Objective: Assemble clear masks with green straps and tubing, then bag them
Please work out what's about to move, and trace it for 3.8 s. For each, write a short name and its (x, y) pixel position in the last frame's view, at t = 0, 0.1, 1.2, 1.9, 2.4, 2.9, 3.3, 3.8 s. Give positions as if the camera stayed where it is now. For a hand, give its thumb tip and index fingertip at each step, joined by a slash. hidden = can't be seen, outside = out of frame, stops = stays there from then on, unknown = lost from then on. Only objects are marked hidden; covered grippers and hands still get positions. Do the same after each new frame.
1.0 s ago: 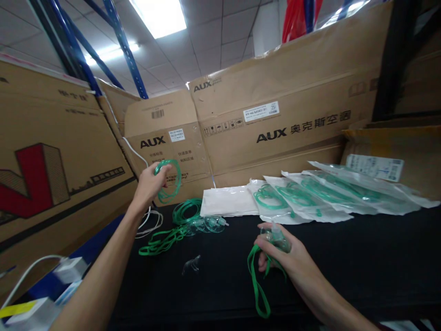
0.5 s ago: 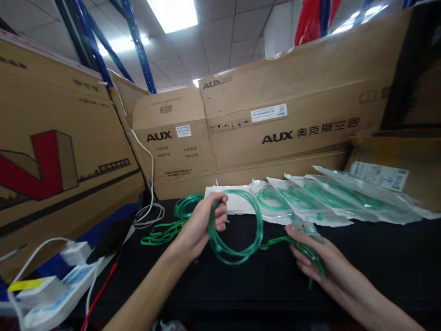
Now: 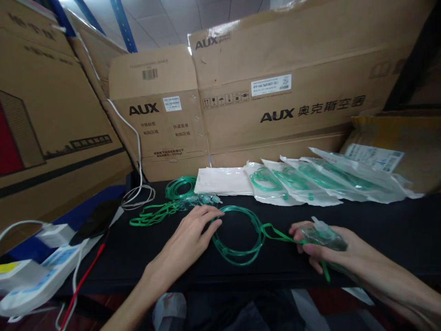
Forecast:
clear mask with green strap: (324, 238) (320, 238) (254, 232) (251, 233) (252, 234) (252, 235) (250, 237) (254, 234)
left hand: (220, 222)/(225, 218) (221, 238)/(227, 234) (227, 237)/(233, 234) (227, 233)/(235, 227) (229, 235)/(234, 234) (227, 233)/(234, 236) (227, 238)/(231, 251) (220, 221)/(225, 210)
right hand: (299, 243)/(292, 239) (296, 248)/(290, 242) (240, 229)/(241, 242) (236, 229)/(242, 243) (236, 232)/(245, 244) (237, 233)/(244, 244) (237, 243)/(240, 250) (251, 244)/(240, 229)

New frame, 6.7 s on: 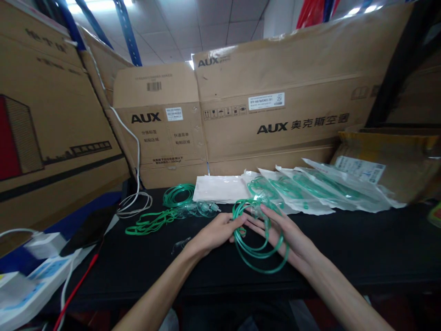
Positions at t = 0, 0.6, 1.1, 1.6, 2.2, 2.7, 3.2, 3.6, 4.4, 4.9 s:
coiled green tubing: (260, 239) (263, 238) (271, 235) (272, 237) (274, 236) (308, 279) (305, 289) (301, 298) (287, 304) (283, 299)
clear mask with green strap: (252, 215) (257, 211) (270, 210) (271, 208) (276, 210) (301, 245) (297, 260) (295, 270) (280, 276) (276, 270)
white and clear packaging bag: (220, 188) (220, 188) (220, 188) (223, 187) (207, 178) (232, 215) (236, 216) (237, 214) (240, 221) (236, 220)
left hand: (250, 216)/(245, 232) (258, 221)/(252, 237) (208, 182)/(202, 188) (204, 183)/(199, 179) (186, 165)/(181, 165) (216, 177)/(213, 175) (249, 265)/(246, 240) (247, 261)/(249, 254) (241, 247)/(244, 249) (242, 243)/(247, 238)
right hand: (258, 207)/(260, 204) (259, 205)/(262, 205) (270, 205)/(270, 202) (272, 206)/(271, 203) (275, 205)/(267, 202) (303, 244)/(283, 239) (296, 253)/(285, 241) (294, 268)/(276, 250) (281, 279)/(265, 252) (280, 271)/(264, 249)

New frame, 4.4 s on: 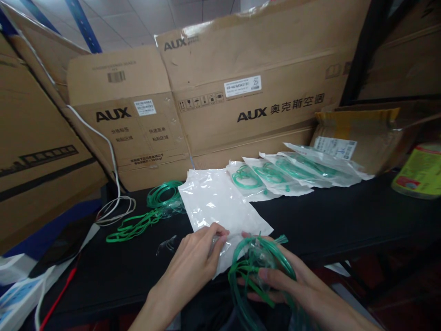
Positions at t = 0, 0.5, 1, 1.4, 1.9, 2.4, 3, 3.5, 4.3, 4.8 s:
coiled green tubing: (265, 287) (261, 282) (251, 282) (251, 282) (248, 278) (243, 282) (238, 281) (234, 266) (238, 242) (234, 229)
clear mask with green strap: (258, 262) (255, 257) (246, 247) (250, 240) (245, 237) (245, 243) (240, 240) (237, 230) (227, 229) (226, 224)
white and clear packaging bag: (222, 213) (218, 213) (227, 211) (227, 205) (215, 206) (212, 211) (217, 211) (229, 210) (223, 211) (231, 218)
left hand: (224, 239)/(228, 240) (225, 235)/(231, 228) (233, 231)/(239, 223) (239, 240)/(249, 233) (238, 237)/(246, 226) (244, 235)/(246, 226) (239, 249)/(251, 246) (240, 248)/(250, 240) (244, 246)/(249, 243) (263, 248)/(268, 249)
right hand: (258, 266)/(247, 240) (257, 257)/(245, 237) (245, 244)/(238, 228) (241, 235)/(234, 232) (238, 233)/(229, 228) (227, 238)/(220, 230) (228, 248)/(226, 228) (247, 247)/(242, 235) (251, 258)/(243, 254) (245, 254)/(242, 239)

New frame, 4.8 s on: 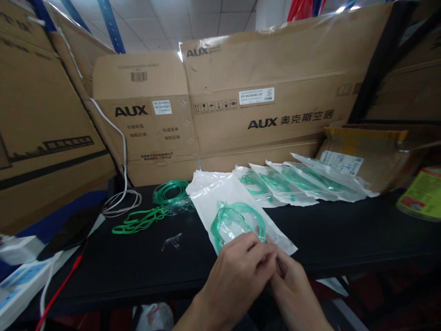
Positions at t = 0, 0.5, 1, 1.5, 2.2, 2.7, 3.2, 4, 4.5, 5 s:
coiled green tubing: (239, 232) (241, 212) (231, 205) (242, 185) (284, 168) (282, 170) (286, 171) stops
clear mask with green strap: (232, 226) (237, 210) (228, 202) (238, 182) (282, 167) (280, 168) (283, 170) stops
white and clear packaging bag: (238, 221) (252, 222) (239, 219) (248, 196) (294, 173) (292, 175) (297, 176) stops
clear mask without strap: hidden hidden hidden hidden hidden hidden hidden (198, 204) (206, 207) (205, 203)
left hand: (272, 251)/(276, 253) (280, 262)/(275, 250) (232, 214)/(234, 209) (244, 191)/(245, 187) (270, 202)/(271, 212) (251, 203)/(246, 195) (257, 203)/(253, 192) (192, 206)/(195, 199) (198, 209)/(203, 201) (194, 207)/(199, 202)
right hand: (254, 256)/(248, 242) (257, 229)/(249, 224) (248, 216)/(244, 206) (298, 214)/(272, 211) (306, 181)/(299, 178) (268, 180)/(264, 181) (274, 174)/(269, 173) (199, 205)/(199, 199) (212, 207)/(210, 204) (214, 200)/(213, 200)

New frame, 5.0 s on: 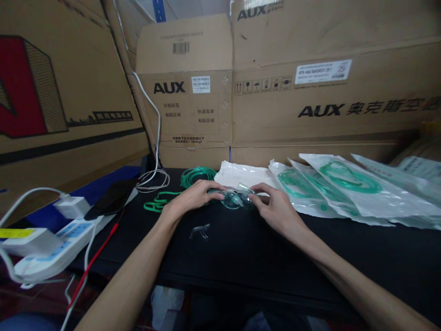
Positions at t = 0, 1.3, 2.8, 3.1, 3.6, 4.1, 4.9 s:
clear mask without strap: (238, 196) (259, 244) (264, 250) (263, 252) (262, 255) (262, 257) (260, 250)
small metal nose clip: hidden (203, 229) (250, 241) (251, 242) (246, 242) (246, 242) (244, 237)
left hand: (225, 198)/(230, 193) (210, 235)/(214, 222) (242, 248)/(260, 230) (245, 245)/(254, 240) (245, 245)/(250, 242) (246, 245)/(250, 241) (244, 241)/(240, 233)
right hand: (249, 195)/(246, 194) (264, 244)/(255, 235) (262, 245)/(250, 234) (261, 247)/(249, 235) (260, 249)/(247, 238) (261, 249)/(247, 240) (261, 255)/(249, 235)

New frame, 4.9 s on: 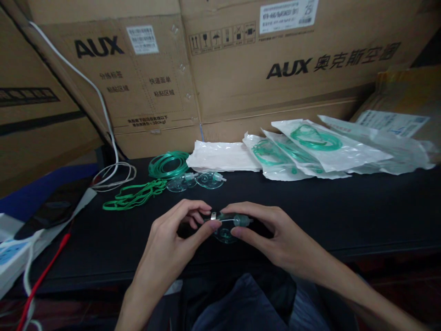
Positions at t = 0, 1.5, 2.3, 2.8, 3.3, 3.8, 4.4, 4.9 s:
clear mask without strap: (230, 227) (234, 235) (230, 242) (231, 235) (230, 237) (228, 241) (226, 240) (231, 242)
small metal nose clip: (214, 217) (225, 222) (225, 225) (226, 223) (225, 225) stops
left hand: (215, 222)/(210, 214) (217, 227)/(223, 237) (221, 224)/(220, 246) (219, 223)/(218, 237) (220, 225)/(213, 239) (218, 226)/(206, 246) (220, 224)/(201, 246) (221, 226)/(215, 244)
right hand: (230, 232)/(218, 215) (231, 222)/(223, 225) (231, 231)/(223, 234) (232, 223)/(227, 228) (230, 228)/(225, 228) (227, 232)/(221, 231) (228, 229)/(226, 241) (231, 228)/(229, 240)

